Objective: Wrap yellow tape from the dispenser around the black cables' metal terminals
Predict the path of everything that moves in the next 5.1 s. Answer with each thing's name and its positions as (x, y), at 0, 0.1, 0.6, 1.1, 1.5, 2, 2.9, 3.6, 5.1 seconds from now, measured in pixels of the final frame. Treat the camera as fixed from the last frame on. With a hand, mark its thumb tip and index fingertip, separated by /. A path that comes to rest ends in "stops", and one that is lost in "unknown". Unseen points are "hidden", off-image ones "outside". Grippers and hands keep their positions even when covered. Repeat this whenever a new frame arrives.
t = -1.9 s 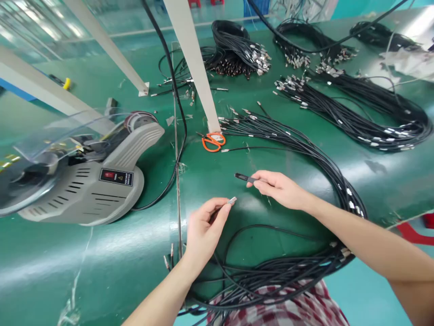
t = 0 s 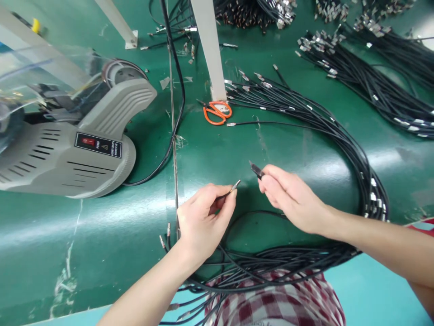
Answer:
black craft knife: (266, 179) (261, 187) (251, 190) (249, 190) (249, 191) (249, 191) (248, 189) (250, 187) (272, 172)
left hand: (233, 192)/(234, 193) (233, 191)/(233, 192) (234, 192)/(235, 191) (234, 192)/(236, 191) (234, 192)/(236, 192) (234, 192)/(234, 193) (234, 191)/(233, 192) (234, 192)/(233, 193) (242, 197)/(243, 196)
right hand: (260, 182)/(261, 197) (258, 189)/(263, 201) (251, 189)/(251, 207) (248, 191)/(253, 209) (248, 192)/(253, 209) (245, 188)/(256, 209) (246, 191)/(256, 210) (247, 187)/(256, 206) (262, 185)/(262, 183)

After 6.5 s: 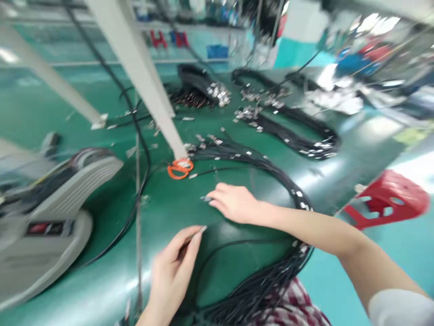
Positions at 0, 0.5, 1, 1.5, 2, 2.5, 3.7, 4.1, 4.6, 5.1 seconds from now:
black craft knife: (216, 199) (213, 182) stops
gray tape dispenser: (37, 231) (37, 231) (37, 231) (37, 231) (37, 231) (37, 231) (37, 231) (37, 231) (37, 231) (20, 240)
black cable with metal terminal: (227, 244) (232, 245) (223, 249) (218, 249) (222, 249) (218, 249) (240, 246) (210, 286) (192, 304) (183, 307)
right hand: (211, 200)/(208, 197) (197, 241)/(196, 222) (202, 231)/(198, 230) (199, 231)/(200, 233) (197, 229)/(207, 217) (198, 236)/(200, 235) (213, 237)/(221, 226) outside/(146, 315) outside (29, 239)/(39, 222)

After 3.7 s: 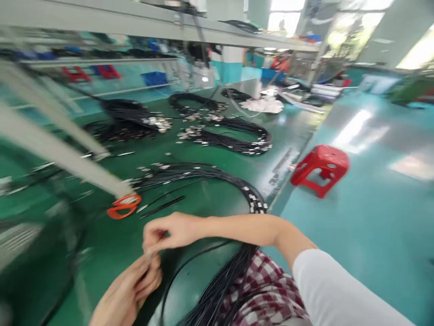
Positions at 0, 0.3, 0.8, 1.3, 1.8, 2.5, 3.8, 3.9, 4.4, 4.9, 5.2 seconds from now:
gray tape dispenser: (15, 258) (15, 258) (15, 258) outside outside outside stops
black cable with metal terminal: (195, 256) (185, 275) (183, 281) (179, 285) stops
left hand: (157, 253)/(163, 266) outside unknown
right hand: (151, 258)/(159, 245) outside outside outside outside outside outside outside outside outside outside

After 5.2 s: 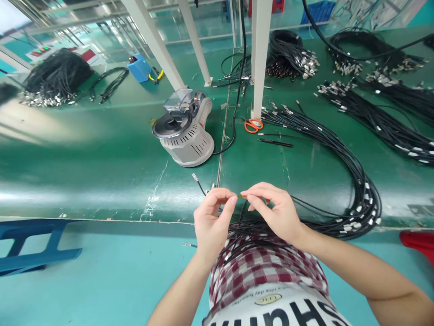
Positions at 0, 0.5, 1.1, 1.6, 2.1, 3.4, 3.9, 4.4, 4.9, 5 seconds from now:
bundle of black cables with white labels: (366, 199) (366, 199) (366, 199) (361, 197) (354, 187) (350, 189) stops
piece of yellow tape: (243, 195) (244, 202) (271, 200) (294, 287) (281, 181) (253, 206) (253, 215) (251, 215) stops
left hand: (235, 199)/(235, 199) (242, 206)/(243, 209) (252, 262)/(252, 264) (234, 243)/(231, 246) (210, 192)/(200, 183) (254, 228)/(260, 232) (251, 223)/(252, 217) (253, 225)/(249, 206) stops
right hand: (249, 199)/(240, 197) (244, 215)/(242, 202) (274, 202)/(270, 203) (295, 286)/(289, 291) (286, 184)/(283, 183) (255, 208)/(249, 208) (255, 219)/(253, 217) (253, 216)/(253, 222) stops

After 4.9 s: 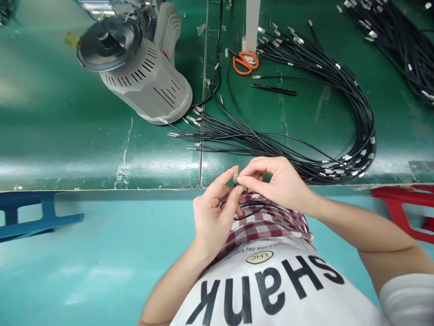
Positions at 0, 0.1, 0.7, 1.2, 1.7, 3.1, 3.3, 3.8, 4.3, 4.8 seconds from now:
black cable with metal terminal: (248, 215) (248, 215) (248, 216) (248, 217) (247, 217) (241, 208) (245, 214) (251, 220) (258, 231) (249, 232)
piece of yellow tape: (237, 180) (237, 180) (237, 180) (236, 178) (235, 181) (229, 179) (229, 178) (230, 179) (234, 184) (216, 189)
left hand: (241, 190)/(237, 170) (241, 190)/(236, 170) (241, 190)/(236, 170) (238, 186)/(238, 172) (230, 179)/(231, 174) (232, 186)/(228, 186) (230, 185)/(229, 189) (231, 185)/(234, 190) (237, 189)/(239, 204) (218, 195)/(222, 190)
right hand: (239, 181)/(239, 187) (239, 181)/(239, 186) (239, 181)/(240, 186) (237, 181)/(242, 187) (239, 178)/(233, 179) (236, 178)/(234, 182) (234, 177)/(232, 180) (232, 179)/(233, 181) (236, 185)/(235, 186) (241, 168)/(236, 171)

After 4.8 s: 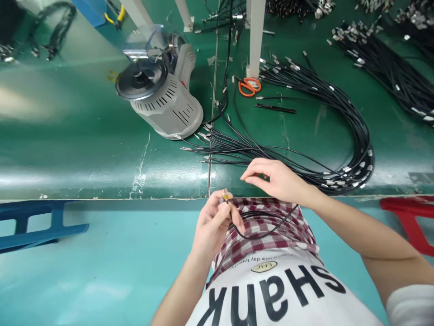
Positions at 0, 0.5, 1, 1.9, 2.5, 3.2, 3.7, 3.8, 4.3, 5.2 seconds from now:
black cable with metal terminal: (256, 237) (235, 221) hidden hidden hidden hidden hidden hidden hidden hidden
black cable with metal terminal: hidden hidden (241, 193) (228, 189) (227, 189) (223, 188) (217, 189) (224, 185) (244, 188) (244, 191)
piece of yellow tape: hidden hidden hidden hidden hidden (30, 48) (148, 141) (186, 166) (219, 177) (221, 178)
left hand: (227, 203)/(231, 198) (219, 224)/(214, 239) (217, 188)/(231, 189) (198, 184)/(216, 186) (197, 184)/(214, 186) (194, 185)/(214, 186) (191, 180)/(199, 175) (195, 177)/(196, 168) (222, 183)/(214, 166) (226, 186)/(219, 168)
right hand: (247, 179)/(243, 181) (249, 174)/(251, 175) (248, 168)/(244, 172) (114, 60)/(102, 65) (114, 39)/(112, 46) (73, 64)/(83, 74) (139, 139)/(156, 141) (183, 167)/(191, 167) (220, 178)/(222, 177) (220, 183)/(226, 180)

